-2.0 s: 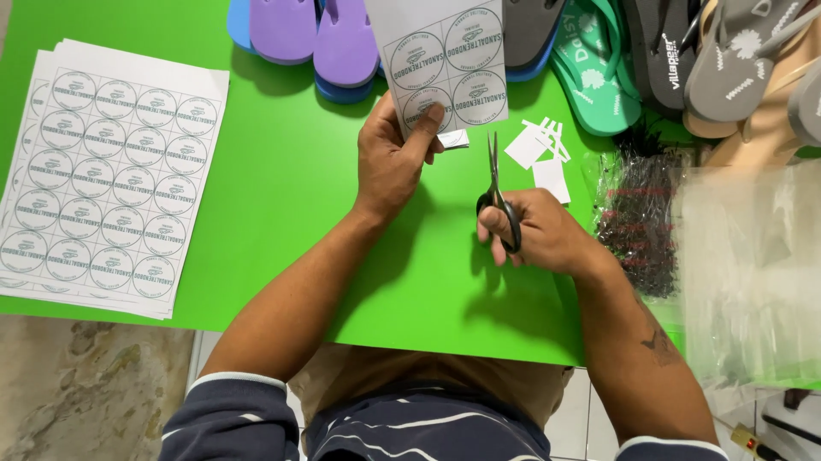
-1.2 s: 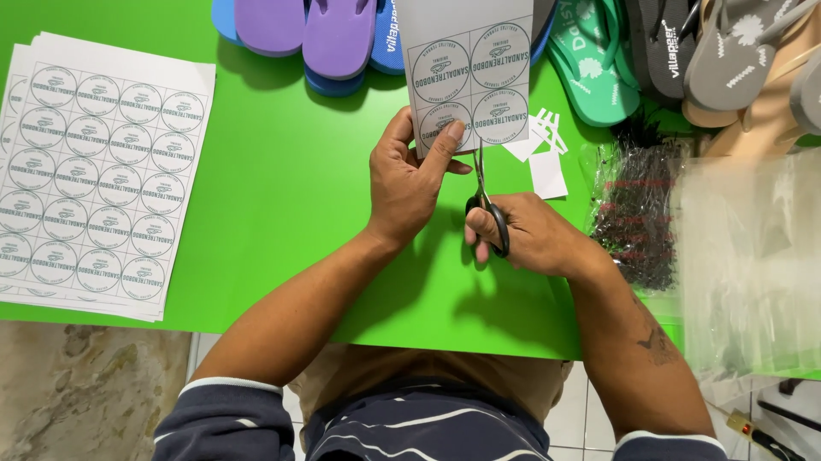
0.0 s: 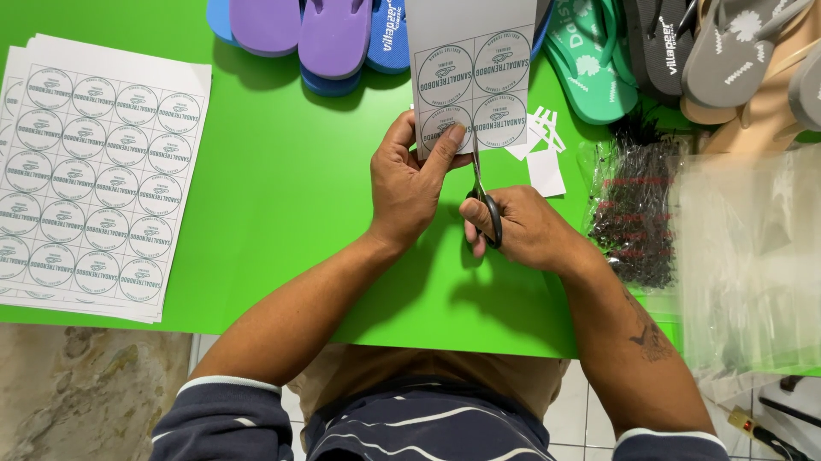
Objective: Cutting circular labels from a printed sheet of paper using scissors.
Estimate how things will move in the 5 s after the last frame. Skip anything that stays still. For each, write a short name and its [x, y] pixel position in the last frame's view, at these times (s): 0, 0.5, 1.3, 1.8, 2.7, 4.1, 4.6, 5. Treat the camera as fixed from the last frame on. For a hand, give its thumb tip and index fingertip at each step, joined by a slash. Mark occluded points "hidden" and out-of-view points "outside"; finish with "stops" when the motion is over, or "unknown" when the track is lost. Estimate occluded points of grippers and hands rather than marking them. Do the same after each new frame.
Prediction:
paper piece printed with round labels: [471, 77] [469, 74] [465, 74] [463, 71] [458, 85] [452, 83] [456, 92] [461, 99]
left hand: [460, 126]/[453, 114] [460, 122]/[453, 112] [457, 121]/[450, 113] [453, 119]/[446, 112] [454, 117]/[435, 101] [447, 114]/[431, 99] [453, 117]/[438, 103] [458, 122]/[444, 109]

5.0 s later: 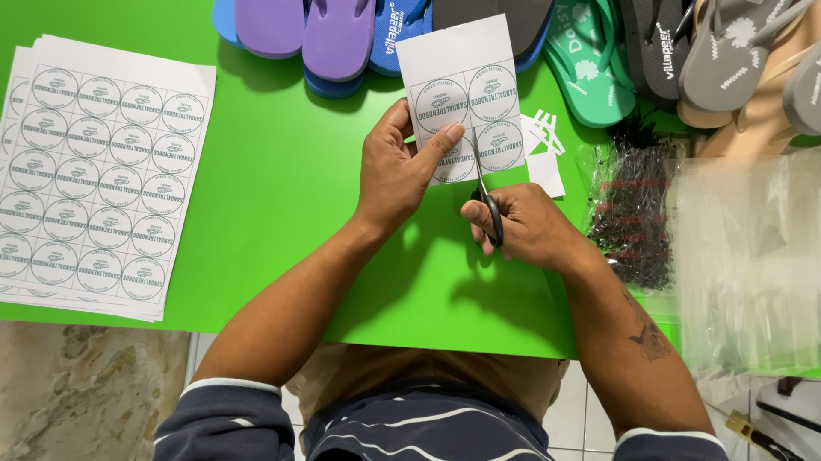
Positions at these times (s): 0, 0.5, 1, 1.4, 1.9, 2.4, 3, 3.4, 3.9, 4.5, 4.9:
paper piece printed with round labels: [463, 101] [461, 99] [459, 98] [458, 97] [475, 114] [473, 113] [469, 112] [468, 111] [466, 112] [483, 129] [482, 129]
left hand: [460, 124]/[446, 111] [459, 123]/[444, 110] [457, 123]/[443, 109] [456, 122]/[442, 107] [471, 134]/[457, 116] [470, 133]/[455, 117] [469, 131]/[454, 115] [468, 131]/[454, 115] [466, 131]/[451, 117] [474, 139]/[458, 115] [473, 138]/[457, 114]

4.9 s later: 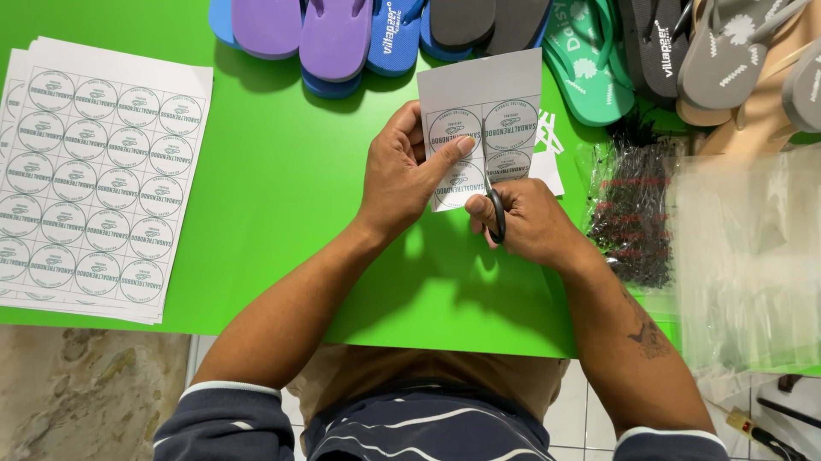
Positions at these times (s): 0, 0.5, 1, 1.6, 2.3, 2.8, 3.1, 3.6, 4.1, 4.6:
paper piece printed with round labels: [480, 128] [477, 126] [475, 126] [475, 126] [480, 142] [478, 141] [476, 139] [473, 138] [470, 142] [479, 160]

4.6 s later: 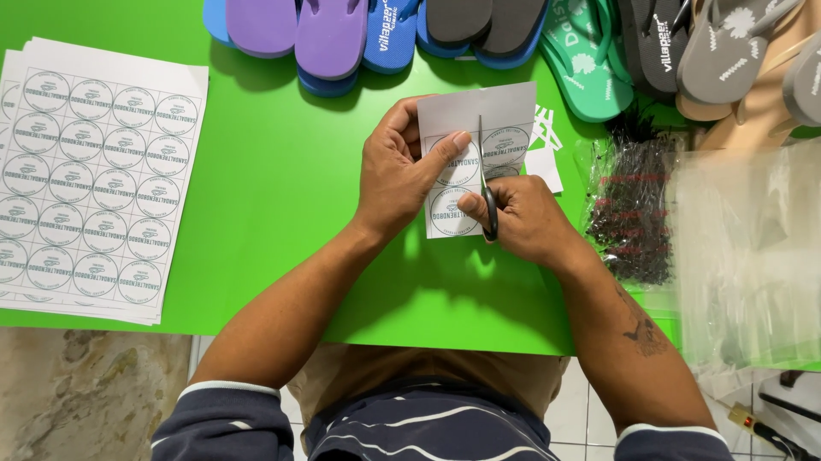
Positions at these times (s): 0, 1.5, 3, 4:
paper piece printed with round labels: [476, 158] [472, 154] [474, 165] [474, 175]
left hand: [466, 132]/[450, 107] [461, 127]/[447, 102] [467, 138]/[453, 101] [466, 131]/[460, 138]

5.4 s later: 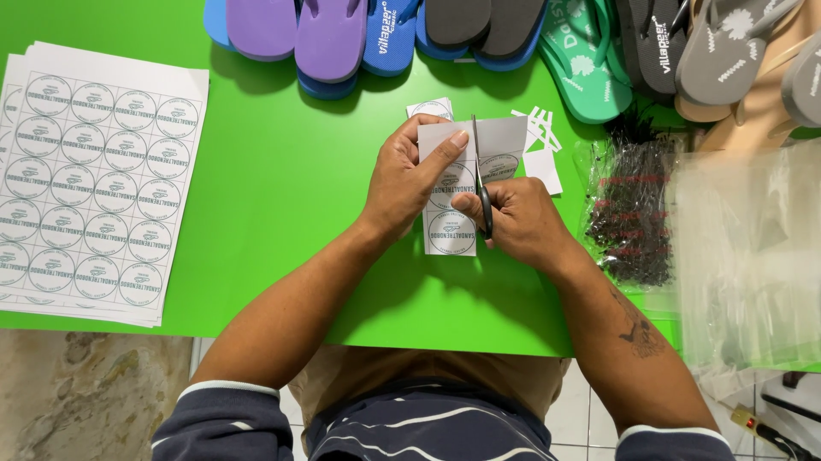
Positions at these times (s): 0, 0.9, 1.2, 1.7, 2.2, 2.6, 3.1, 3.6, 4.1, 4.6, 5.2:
black-handled scissors: [480, 181] [581, 135] [625, 129] [592, 136] [581, 144] [612, 151] [638, 157] [564, 140] [484, 189] stops
paper piece printed with round labels: [471, 175] [482, 170] [482, 170] [482, 168] [483, 149] [477, 155] [492, 130] [436, 114] [434, 113] [445, 122] [446, 123]
paper strip with two round labels: hidden [413, 203] [408, 221] stops
left hand: [463, 137]/[457, 131] [441, 134]/[435, 118] [476, 180]/[456, 156] [478, 211]/[449, 189] [488, 174]/[473, 144] [469, 155]/[463, 155] [494, 159]/[476, 164] [467, 122]/[452, 138] [463, 131]/[459, 127] [467, 136]/[471, 136] [469, 138]/[469, 136]
right hand: [455, 194]/[483, 236] [561, 134]/[516, 165] [593, 111]/[552, 129] [529, 126]/[527, 137] [507, 151]/[548, 138] [525, 140]/[565, 133] [562, 127]/[595, 131] [529, 139]/[513, 159] [465, 197]/[465, 226] [465, 194]/[468, 230] [463, 191]/[469, 231]

